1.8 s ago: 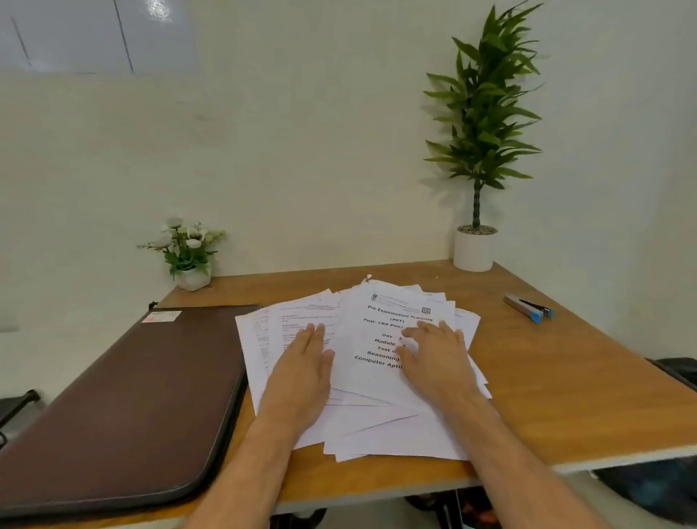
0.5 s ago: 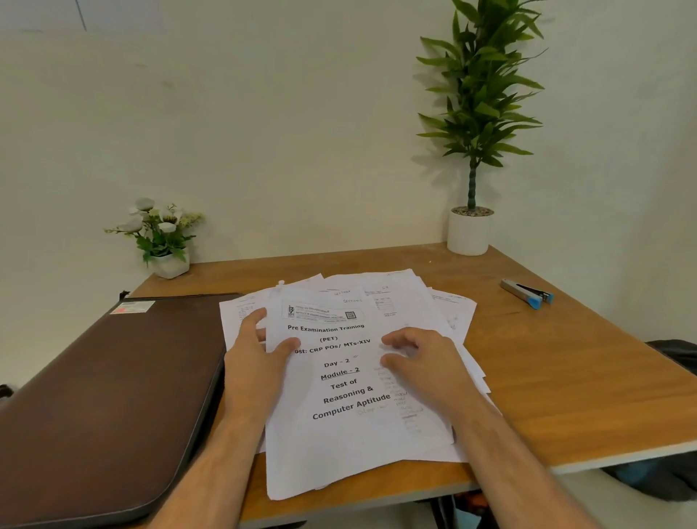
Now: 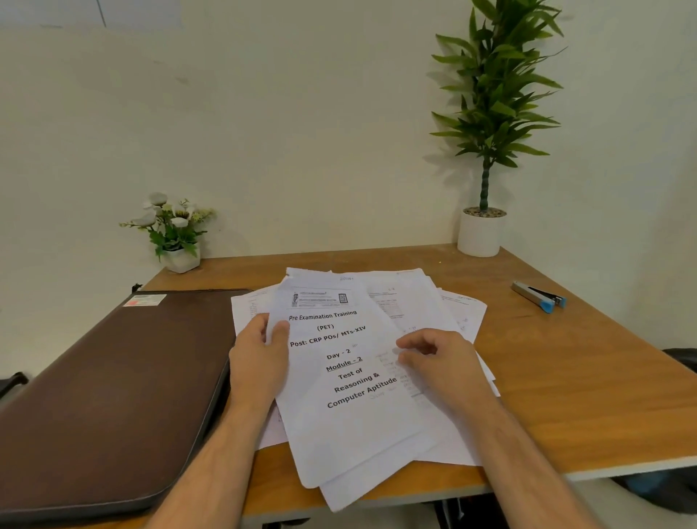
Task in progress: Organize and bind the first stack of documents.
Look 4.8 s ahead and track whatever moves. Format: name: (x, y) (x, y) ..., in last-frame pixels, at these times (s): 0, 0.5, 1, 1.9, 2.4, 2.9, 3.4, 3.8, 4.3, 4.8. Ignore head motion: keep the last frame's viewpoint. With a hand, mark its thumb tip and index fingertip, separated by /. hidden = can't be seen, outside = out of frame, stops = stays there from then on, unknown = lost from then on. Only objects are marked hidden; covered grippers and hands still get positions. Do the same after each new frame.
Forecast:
stack of white printed papers: (351, 378) (355, 391) (358, 396) (354, 396) (343, 377) (348, 383) (357, 379) (371, 370) (361, 377) (373, 372)
left hand: (279, 321)/(287, 324) (293, 329)/(305, 351) (310, 324)/(315, 350) (279, 327)/(261, 288) (251, 306)/(269, 299) (256, 306)/(273, 299) (322, 319)/(337, 320) (326, 343)/(321, 326) (315, 307)/(313, 300) (341, 301)/(333, 310)
right hand: (401, 352)/(397, 344) (369, 306)/(369, 255) (352, 315)/(348, 312) (364, 348)/(360, 332) (376, 327)/(358, 317) (374, 332)/(359, 320) (367, 335)/(348, 291) (421, 307)/(409, 291) (388, 339)/(372, 321) (391, 322)/(375, 301)

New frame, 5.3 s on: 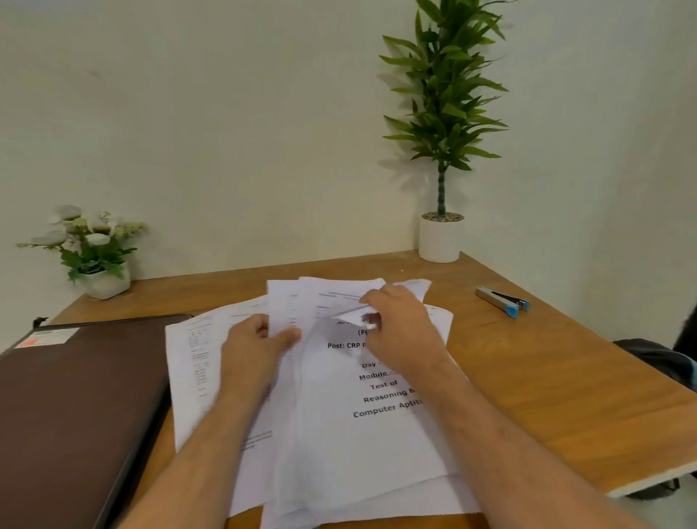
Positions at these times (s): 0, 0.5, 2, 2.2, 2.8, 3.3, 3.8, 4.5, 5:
stack of white printed papers: (354, 401) (341, 402) (341, 395) (343, 392) (344, 391) (322, 396) (329, 395) (330, 398) (326, 401)
left hand: (293, 329)/(287, 333) (308, 322)/(324, 329) (263, 348)/(283, 328) (270, 336)/(268, 327) (272, 317)/(265, 325) (198, 297)/(178, 296) (258, 293)/(260, 309) (316, 374)/(320, 374) (262, 332)/(211, 303)
right hand: (377, 322)/(363, 304) (346, 332)/(316, 299) (345, 319)/(334, 316) (343, 324)/(331, 320) (336, 330)/(327, 324) (332, 335)/(319, 330) (348, 308)/(342, 299) (321, 321)/(313, 321) (313, 334)/(304, 337)

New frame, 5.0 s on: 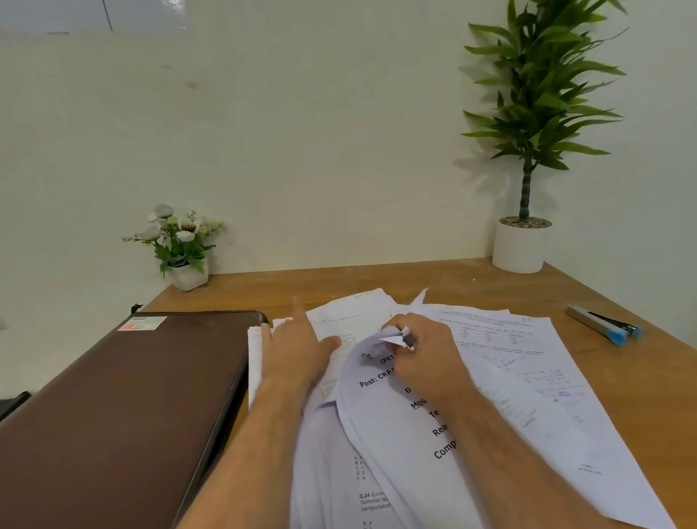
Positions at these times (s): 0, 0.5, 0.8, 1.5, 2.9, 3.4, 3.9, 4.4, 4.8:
left hand: (338, 337)/(291, 303) (311, 319)/(265, 297) (311, 312)/(280, 282) (356, 306)/(344, 338) (337, 335)/(314, 318) (381, 344)/(388, 332) (336, 335)/(304, 324) (326, 312)/(288, 273) (373, 340)/(381, 341)
right hand: (394, 347)/(385, 349) (397, 345)/(382, 346) (397, 344)/(384, 346) (403, 334)/(393, 327) (392, 349)/(381, 346) (404, 348)/(381, 316) (397, 350)/(380, 346) (400, 354)/(383, 343) (407, 351)/(381, 319)

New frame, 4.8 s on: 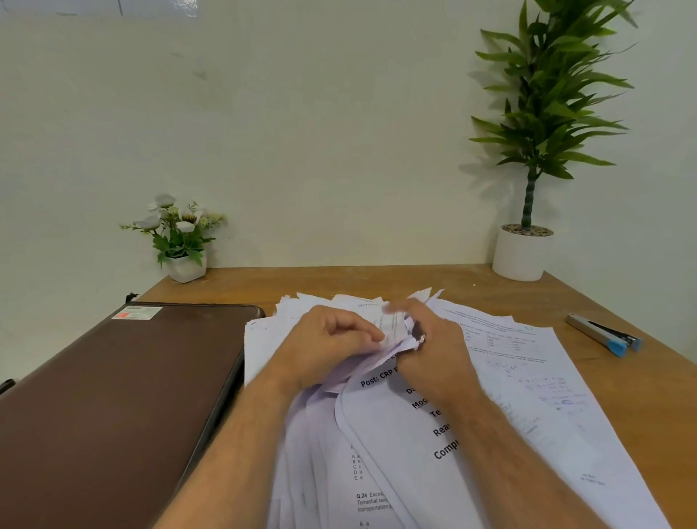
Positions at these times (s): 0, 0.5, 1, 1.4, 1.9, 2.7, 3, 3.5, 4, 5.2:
stack of white printed papers: (401, 420) (400, 421) (400, 421) (401, 419) (379, 369) (390, 346) (383, 404) (389, 416) (383, 419) (391, 402)
left hand: (374, 338)/(382, 340) (338, 337)/(300, 323) (328, 308)/(313, 282) (318, 293)/(309, 303) (290, 200)/(297, 230) (304, 229)/(327, 223) (315, 310)/(339, 310) (359, 321)/(359, 338) (310, 312)/(277, 287) (293, 283)/(283, 275)
right hand: (407, 351)/(382, 317) (405, 356)/(387, 348) (409, 358)/(390, 350) (408, 351)/(384, 320) (409, 273)/(388, 258) (386, 214)/(374, 180) (388, 323)/(380, 309) (388, 337)/(372, 327) (385, 340)/(365, 336) (405, 328)/(383, 320)

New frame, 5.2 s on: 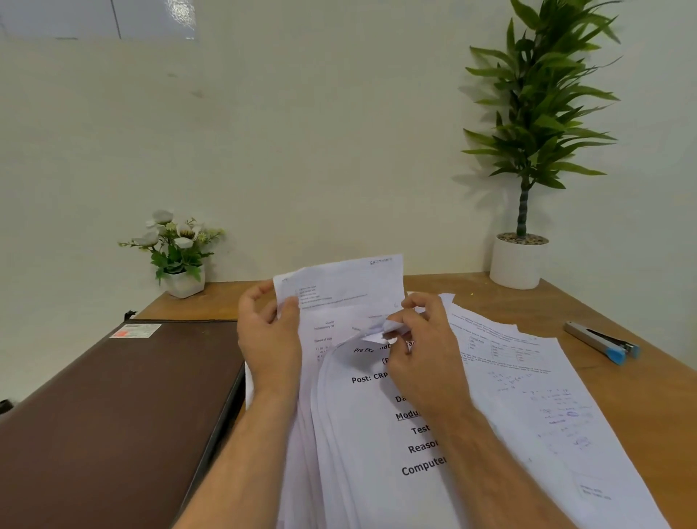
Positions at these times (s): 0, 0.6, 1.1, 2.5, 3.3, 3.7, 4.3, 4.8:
stack of white printed papers: (392, 417) (380, 389) (391, 185) (383, 439) (384, 442) (387, 441) stops
left hand: (291, 298)/(281, 291) (273, 261)/(287, 236) outside (301, 342)/(285, 311) (357, 352)/(378, 361) (333, 363)/(307, 332) (347, 369)/(363, 370) (328, 310)/(337, 352)
right hand: (404, 340)/(381, 333) (413, 301)/(388, 283) (402, 9)/outside (395, 353)/(377, 350) (390, 370)/(378, 360) (383, 380)/(376, 371) (379, 378)/(381, 373) (388, 383)/(383, 379)

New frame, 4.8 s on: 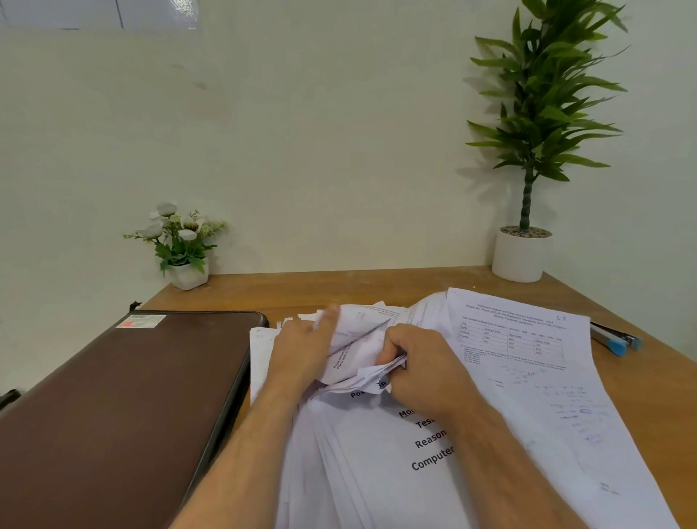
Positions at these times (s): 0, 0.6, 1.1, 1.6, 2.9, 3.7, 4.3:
left hand: (333, 302)/(341, 343) (339, 336)/(336, 312) (275, 334)/(281, 340) (320, 333)/(291, 292) (321, 325)/(284, 316) (355, 321)/(360, 359) (312, 334)/(289, 315)

